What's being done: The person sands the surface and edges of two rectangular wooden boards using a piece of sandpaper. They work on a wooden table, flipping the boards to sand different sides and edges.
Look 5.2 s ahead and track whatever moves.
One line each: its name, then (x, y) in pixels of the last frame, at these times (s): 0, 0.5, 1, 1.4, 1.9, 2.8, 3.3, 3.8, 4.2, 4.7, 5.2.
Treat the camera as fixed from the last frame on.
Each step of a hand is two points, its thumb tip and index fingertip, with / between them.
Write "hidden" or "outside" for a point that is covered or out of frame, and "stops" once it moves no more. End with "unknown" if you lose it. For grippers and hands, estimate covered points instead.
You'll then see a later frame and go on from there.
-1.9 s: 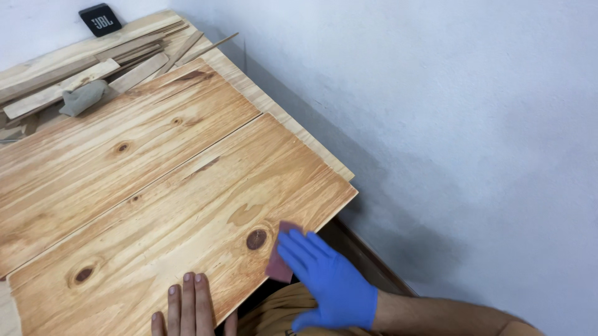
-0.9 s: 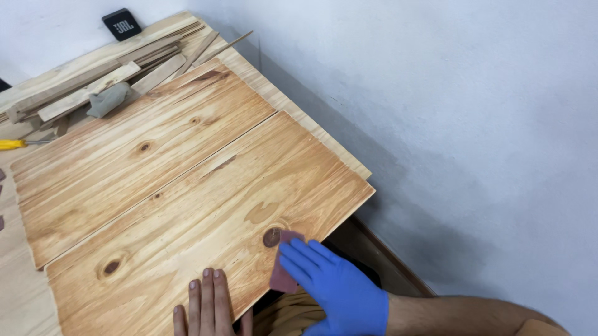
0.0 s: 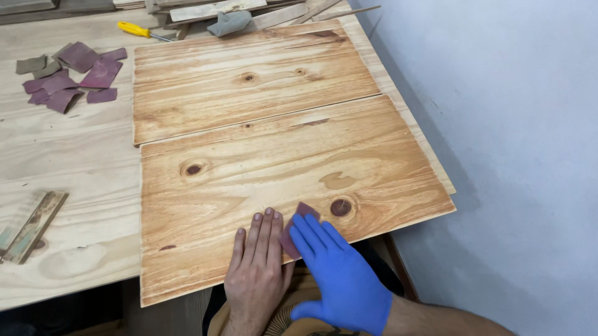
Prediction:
purple sandpaper piece: (299, 231) (376, 228) (374, 162) (307, 165) (272, 204) (204, 164) (199, 144) (207, 141) (151, 242) (144, 218) (311, 200)
left hand: (293, 255)/(276, 215) (285, 255)/(274, 215) (286, 253)/(277, 214) (282, 249)/(278, 214) (299, 283)/(285, 259) (172, 305)/(165, 267) (169, 307)/(156, 268) (168, 309)/(151, 267) (179, 321)/(152, 264) (180, 323)/(138, 270) (229, 304)/(221, 271)
right hand: (287, 311)/(293, 223) (356, 281)/(381, 216) (350, 207)/(368, 152) (309, 211)/(304, 152) (293, 242)/(267, 191) (218, 213)/(203, 159) (205, 189)/(194, 142) (214, 180)/(206, 143) (181, 272)/(145, 237) (172, 258)/(150, 212) (306, 259)/(306, 198)

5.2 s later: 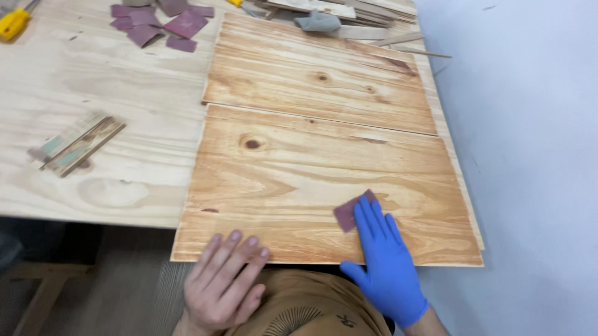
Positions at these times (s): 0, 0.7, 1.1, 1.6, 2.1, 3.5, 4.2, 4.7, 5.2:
purple sandpaper piece: (356, 211) (401, 209) (392, 220) (390, 219) (393, 218) (384, 167) (383, 262) (446, 85) (383, 15)
rectangular wooden board with dark knots: (328, 183) (328, 183) (328, 183) (328, 183) (328, 183) (328, 183) (337, 204) (367, 105) (359, 80)
left hand: (265, 286)/(265, 251) (318, 270)/(314, 209) (318, 269)/(314, 209) (318, 268)/(315, 208) (317, 269)/(314, 209) (287, 271)/(311, 215) (307, 271)/(319, 251) (374, 87)/(349, 52) (363, 36)/outside
right hand: (333, 266)/(352, 208) (379, 249)/(405, 199) (366, 263)/(401, 212) (363, 261)/(395, 210) (365, 259)/(400, 209) (363, 207)/(381, 159) (362, 278)/(374, 249) (430, 70)/(445, 45) (374, 13)/outside

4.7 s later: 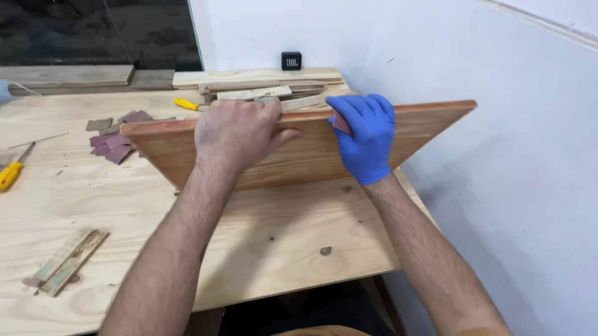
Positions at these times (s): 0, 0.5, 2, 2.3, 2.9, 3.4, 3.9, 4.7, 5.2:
purple sandpaper piece: (340, 122) (284, 89) (425, 80) (420, 77) (293, 87) (282, 92) (284, 82) (352, 87) (353, 87)
rectangular wooden board with dark knots: (294, 149) (291, 133) (284, 140) (281, 139) (292, 137) stops
left hand: (290, 136)/(265, 118) (280, 104)/(260, 84) (292, 117)/(257, 89) (291, 115)/(259, 86) (287, 113)/(260, 85) (271, 99)/(257, 88) (268, 103)/(257, 90) (288, 119)/(256, 88) (290, 119)/(258, 89)
right hand: (325, 115)/(327, 98) (277, 90)/(278, 65) (417, 75)/(420, 65) (412, 78)/(415, 64) (287, 94)/(298, 73) (265, 107)/(287, 72) (260, 93)/(287, 64) (323, 116)/(354, 69) (330, 121)/(361, 67)

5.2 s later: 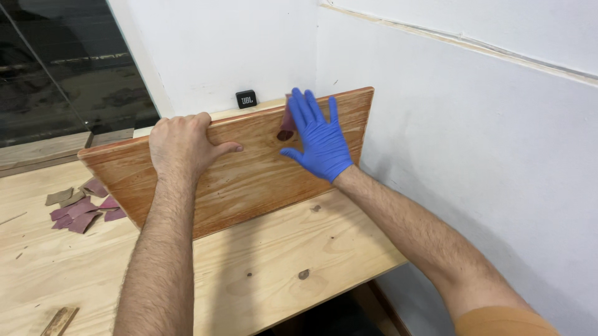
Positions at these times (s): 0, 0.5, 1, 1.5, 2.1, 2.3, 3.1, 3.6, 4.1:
purple sandpaper piece: (291, 114) (346, 99) (348, 102) (281, 119) (247, 118) (256, 119) (292, 113) (278, 114) (332, 100)
right hand: (278, 147)/(294, 96) (324, 124)/(349, 83) (332, 136)/(349, 93) (273, 155)/(279, 105) (229, 138)/(255, 124) (246, 130)/(253, 115) (288, 123)/(288, 99) (271, 139)/(274, 103) (320, 116)/(330, 87)

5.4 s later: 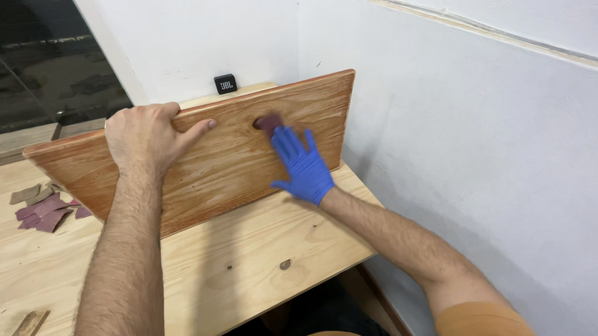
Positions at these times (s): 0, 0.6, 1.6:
purple sandpaper piece: (272, 128) (281, 139) (309, 136)
left hand: (215, 122)/(167, 133) (210, 119)/(164, 138) (201, 114)/(162, 138)
right hand: (268, 187)/(270, 139) (273, 179)/(284, 146) (276, 171)/(308, 142)

